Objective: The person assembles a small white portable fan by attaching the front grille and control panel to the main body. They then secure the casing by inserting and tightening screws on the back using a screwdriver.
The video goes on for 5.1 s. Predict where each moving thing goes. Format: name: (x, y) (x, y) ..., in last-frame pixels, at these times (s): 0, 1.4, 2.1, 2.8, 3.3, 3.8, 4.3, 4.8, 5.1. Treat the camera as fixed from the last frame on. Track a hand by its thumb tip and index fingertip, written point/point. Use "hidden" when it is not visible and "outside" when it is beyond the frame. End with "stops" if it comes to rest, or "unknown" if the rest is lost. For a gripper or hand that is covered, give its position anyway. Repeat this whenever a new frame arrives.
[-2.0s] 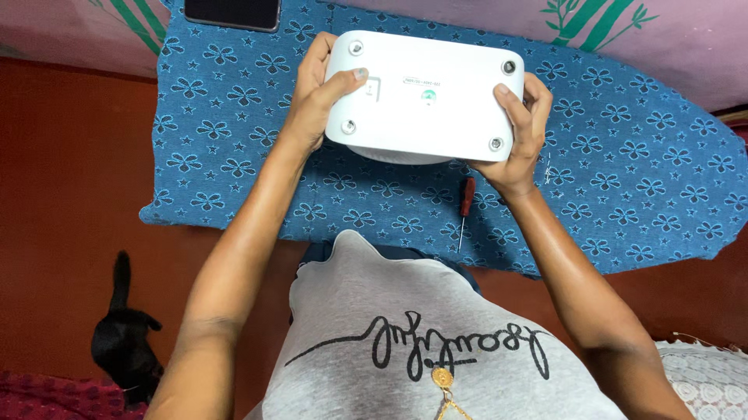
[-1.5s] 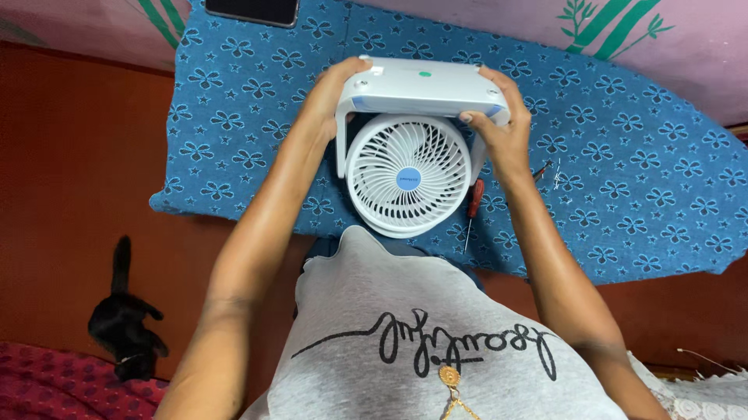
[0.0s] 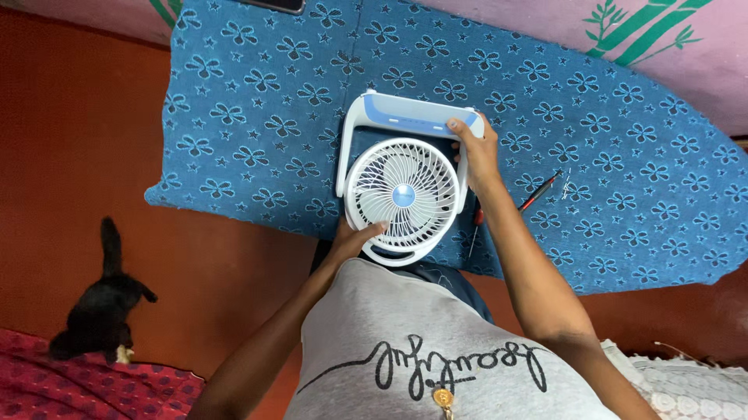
small white portable fan: (408, 175) (402, 181) (411, 162) (396, 206) (456, 194) (456, 192) (452, 157) (457, 158) (470, 137)
left hand: (385, 226)/(380, 204) (363, 130)/(375, 102) (354, 163)/(365, 142) (422, 195)/(424, 166) (466, 184)/(446, 143) (460, 180)/(440, 146) (455, 123)/(452, 114) (458, 128)/(440, 107) (471, 141)/(447, 94)
right hand: (450, 123)/(456, 117) (439, 142)/(452, 116) (469, 165)/(478, 133) (457, 200)/(456, 197) (478, 196)/(469, 182) (483, 176)/(468, 169) (491, 169)/(470, 157) (481, 178)/(469, 158) (478, 179)/(475, 151)

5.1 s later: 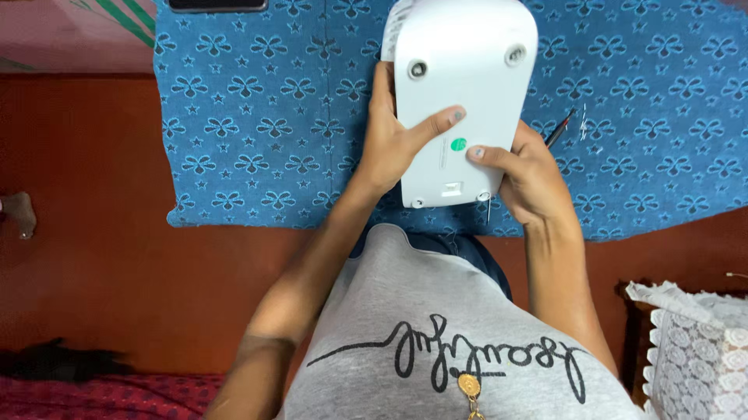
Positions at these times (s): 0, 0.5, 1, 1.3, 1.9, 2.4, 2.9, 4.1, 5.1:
small white portable fan: (456, 105) (459, 102) (517, 91) (538, 92) (517, 117) (513, 118) (461, 178) (452, 203) (450, 197)
left hand: (455, 111)/(421, 62) (454, 106)/(420, 62) (502, 98)/(469, 57) (525, 88)/(497, 48) (493, 101)/(464, 55) (489, 121)/(462, 69) (458, 180)/(427, 139) (452, 178)/(443, 136) (452, 170)/(439, 131)
right hand: (473, 152)/(468, 118) (467, 140)/(466, 107) (501, 133)/(508, 97) (517, 124)/(525, 90) (587, 127)/(585, 125) (565, 109)/(570, 103) (577, 103)/(580, 104) (456, 161)/(467, 153) (473, 129)/(483, 128)

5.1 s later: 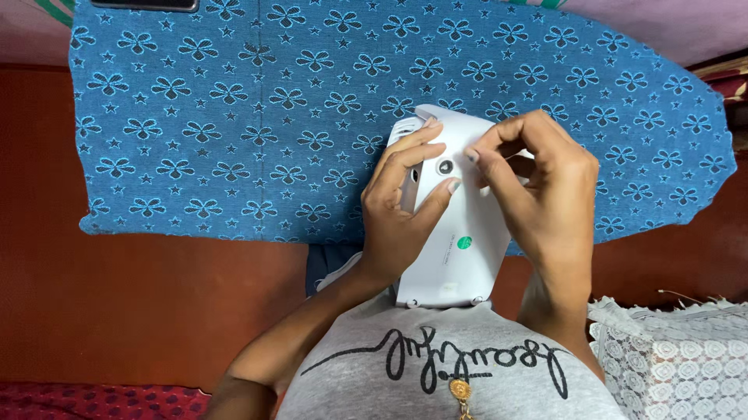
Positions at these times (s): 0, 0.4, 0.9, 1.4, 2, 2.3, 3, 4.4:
small white portable fan: (453, 210) (452, 208) (466, 220) (494, 232) stops
small silver screw: hidden hidden hidden hidden (537, 114) (568, 92) (611, 81) (548, 167)
left hand: (450, 184)/(440, 149) (432, 173)/(429, 141) (452, 151)/(455, 144) (543, 118)/(544, 117) (538, 112)/(545, 109) (577, 91)/(583, 81) (614, 76)/(613, 70) (580, 136)/(584, 135)
right hand: (473, 147)/(483, 147) (518, 147)/(518, 142) (538, 146)/(533, 143) (528, 153)/(529, 151) (544, 114)/(540, 112) (567, 92)/(561, 88) (617, 80)/(607, 82) (548, 176)/(556, 166)

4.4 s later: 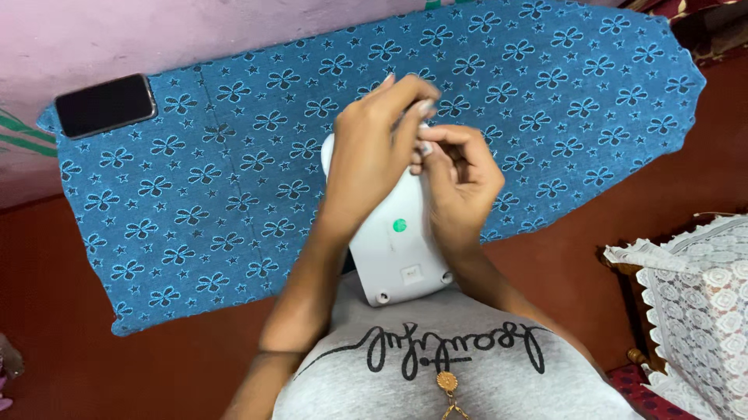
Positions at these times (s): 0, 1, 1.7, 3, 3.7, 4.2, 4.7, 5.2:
small white portable fan: (395, 212) (321, 223) (395, 207) (395, 218) (398, 208) (398, 202) (396, 196) (397, 196)
small silver screw: (420, 138) (302, 176) (397, 154) (439, 155) (446, 161) (450, 154) (458, 152) (452, 153)
left hand: (424, 102)/(431, 100) (260, 205)/(270, 189) (374, 147)/(367, 156) (392, 153)/(383, 155) (404, 144)/(396, 140) (400, 137)/(393, 132) (397, 129)/(388, 131) (396, 130)/(390, 130)
right hand: (425, 146)/(424, 135) (304, 195)/(296, 187) (403, 174)/(399, 168) (422, 164)/(418, 157) (436, 153)/(430, 143) (432, 148)/(427, 141) (430, 143)/(424, 139) (426, 143)/(420, 141)

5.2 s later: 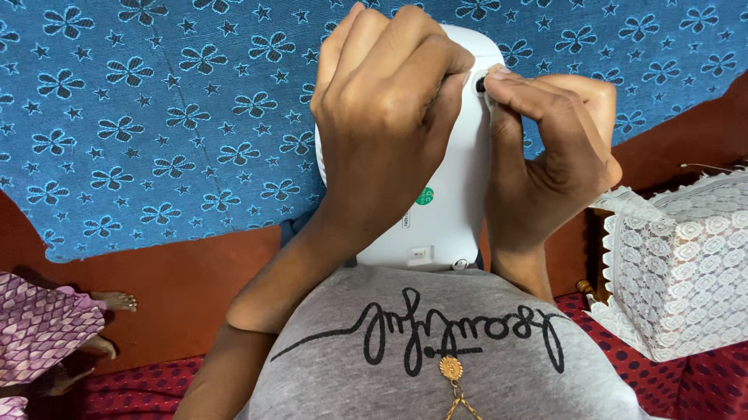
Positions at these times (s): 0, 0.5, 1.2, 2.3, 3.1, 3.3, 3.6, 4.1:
small white portable fan: (430, 163) (432, 164) (435, 163) (445, 143) stops
small silver screw: (485, 84) (499, 99) stops
small silver screw: hidden hidden hidden hidden (501, 27) (507, 11) (506, 4) outside
left hand: (463, 67)/(456, 67) (468, 70)/(460, 71) (479, 75)/(471, 76) (476, 20)/(489, 18) (486, 18)/(503, 7) (500, 2)/outside outside outside
right hand: (496, 91)/(492, 90) (506, 90)/(519, 70) (520, 75)/(529, 57) (511, 53)/(519, 35) (509, 24)/(508, 21) (515, 11)/(518, 6) (514, 7)/(515, 1) outside

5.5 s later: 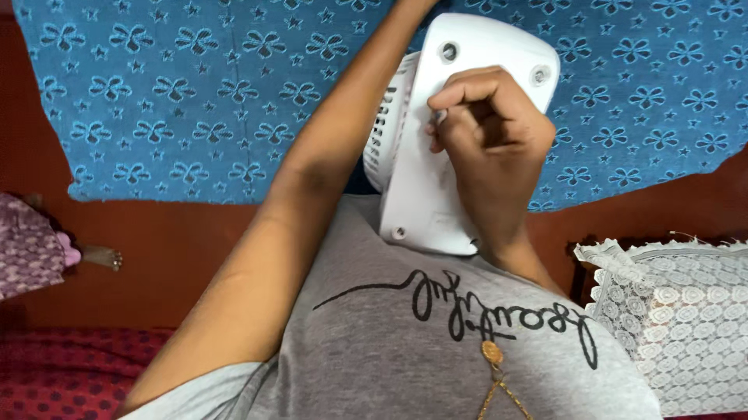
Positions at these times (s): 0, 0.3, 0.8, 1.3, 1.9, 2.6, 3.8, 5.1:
small white portable fan: (456, 138) (456, 138) (401, 121) (447, 112) (464, 126) (453, 126) (433, 120) (424, 116)
small silver screw: (435, 111) (407, 114) (375, 102) (411, 179) (429, 186) (411, 211) (384, 212) hidden
left hand: (453, 8)/(448, 13) (398, 12)/(396, 19) (336, 127)/(335, 126) (408, 148)/(405, 146) (401, 225)/(387, 214) (400, 224)/(385, 221) (379, 206)/(371, 208) (386, 206)/(368, 129)
right hand: (443, 103)/(436, 103) (419, 110)/(410, 113) (387, 99)/(379, 98) (423, 178)/(419, 173) (438, 186)/(440, 180) (419, 211)/(420, 208) (397, 215)/(391, 208) (415, 202)/(411, 199)

